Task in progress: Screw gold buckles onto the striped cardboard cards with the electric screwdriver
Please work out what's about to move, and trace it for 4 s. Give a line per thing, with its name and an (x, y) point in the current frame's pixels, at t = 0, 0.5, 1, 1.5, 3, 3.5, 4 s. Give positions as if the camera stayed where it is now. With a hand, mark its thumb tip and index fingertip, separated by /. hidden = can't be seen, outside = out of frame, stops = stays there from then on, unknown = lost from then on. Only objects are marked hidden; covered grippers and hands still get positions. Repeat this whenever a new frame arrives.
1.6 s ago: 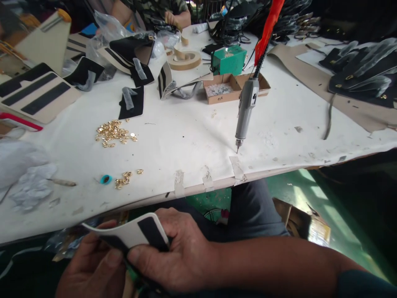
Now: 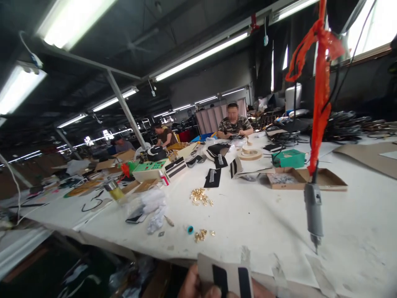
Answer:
striped beige and black card: hidden (263, 285) (271, 285) (277, 288) outside outside outside

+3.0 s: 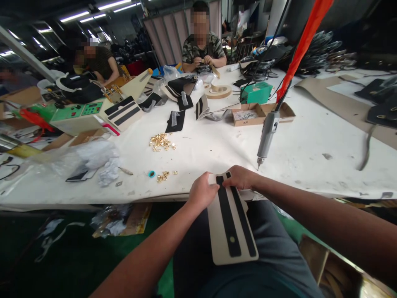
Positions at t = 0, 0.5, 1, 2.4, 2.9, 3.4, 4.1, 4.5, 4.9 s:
striped beige and black card: (230, 222) (231, 223) (228, 221) hidden hidden (222, 187) (230, 219) (230, 223) (230, 223)
right hand: (226, 185)/(229, 188) (225, 185)/(229, 188) (222, 182)/(225, 184) (235, 136)/(233, 137) (232, 141)/(230, 142) (226, 149)/(229, 147) (227, 158)/(229, 162) (221, 185)/(223, 188) (221, 184)/(222, 186)

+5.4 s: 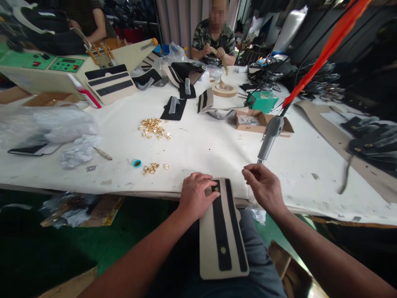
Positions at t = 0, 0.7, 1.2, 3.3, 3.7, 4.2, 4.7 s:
striped beige and black card: (222, 229) (223, 228) (225, 233) (221, 199) (217, 201) (211, 203) (211, 223)
grey electric screwdriver: (270, 138) (268, 146) (246, 153) hidden hidden (280, 151) (280, 151)
left hand: (217, 192)/(218, 185) (218, 193)/(218, 185) (220, 193)/(219, 185) (225, 208)/(219, 191) unknown
right hand: (244, 170)/(245, 170) (245, 150)/(247, 155) (220, 162)/(224, 168) unknown

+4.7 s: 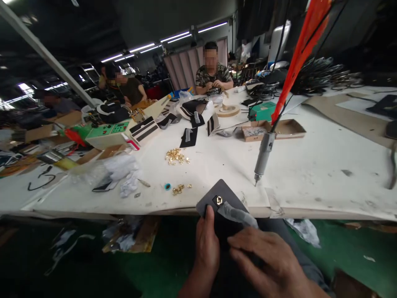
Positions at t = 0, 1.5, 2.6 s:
striped beige and black card: (226, 222) (233, 223) (236, 212)
left hand: (206, 204)/(214, 206) (223, 212)/(227, 215) (216, 186)/(225, 187)
right hand: (232, 251)/(223, 245) (234, 211)/(233, 223) (256, 219)/(258, 236)

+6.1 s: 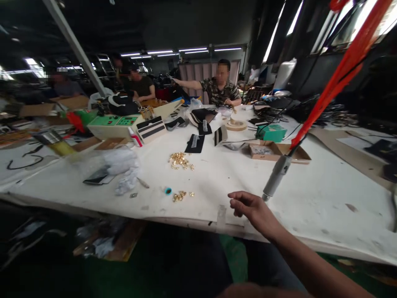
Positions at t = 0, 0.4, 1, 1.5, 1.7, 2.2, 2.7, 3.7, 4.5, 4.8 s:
striped beige and black card: (237, 146) (237, 146) (241, 144) (211, 225) (201, 239) (199, 254) (199, 250) (225, 243) stops
small gold buckle: (192, 195) (192, 195) (192, 195) (192, 195) (192, 195) (192, 195) (195, 195) (226, 233) (229, 229) (232, 228)
right hand: (230, 199)/(229, 198) (216, 157)/(217, 160) (238, 145)/(236, 150) (210, 253)/(205, 254) (204, 288)/(189, 279) (193, 197)/(193, 196) (195, 197)/(194, 197) (231, 238)/(230, 240) (234, 233)/(232, 234) (236, 231)/(233, 232)

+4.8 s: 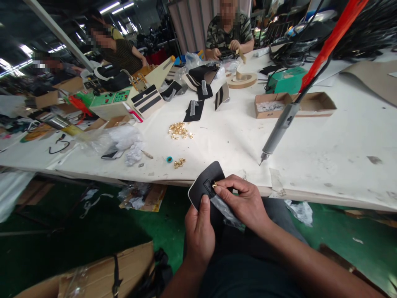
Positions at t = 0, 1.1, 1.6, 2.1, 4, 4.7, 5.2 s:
striped beige and black card: (212, 197) (222, 196) (216, 195) (226, 193) (230, 184) stops
left hand: (206, 195)/(209, 187) (218, 199)/(219, 186) (216, 210)/(208, 184) unknown
right hand: (216, 188)/(214, 189) (220, 188)/(220, 189) (217, 212)/(211, 186) (224, 193)/(218, 191) (233, 180)/(234, 183) (233, 181)/(234, 184) (234, 178)/(231, 181)

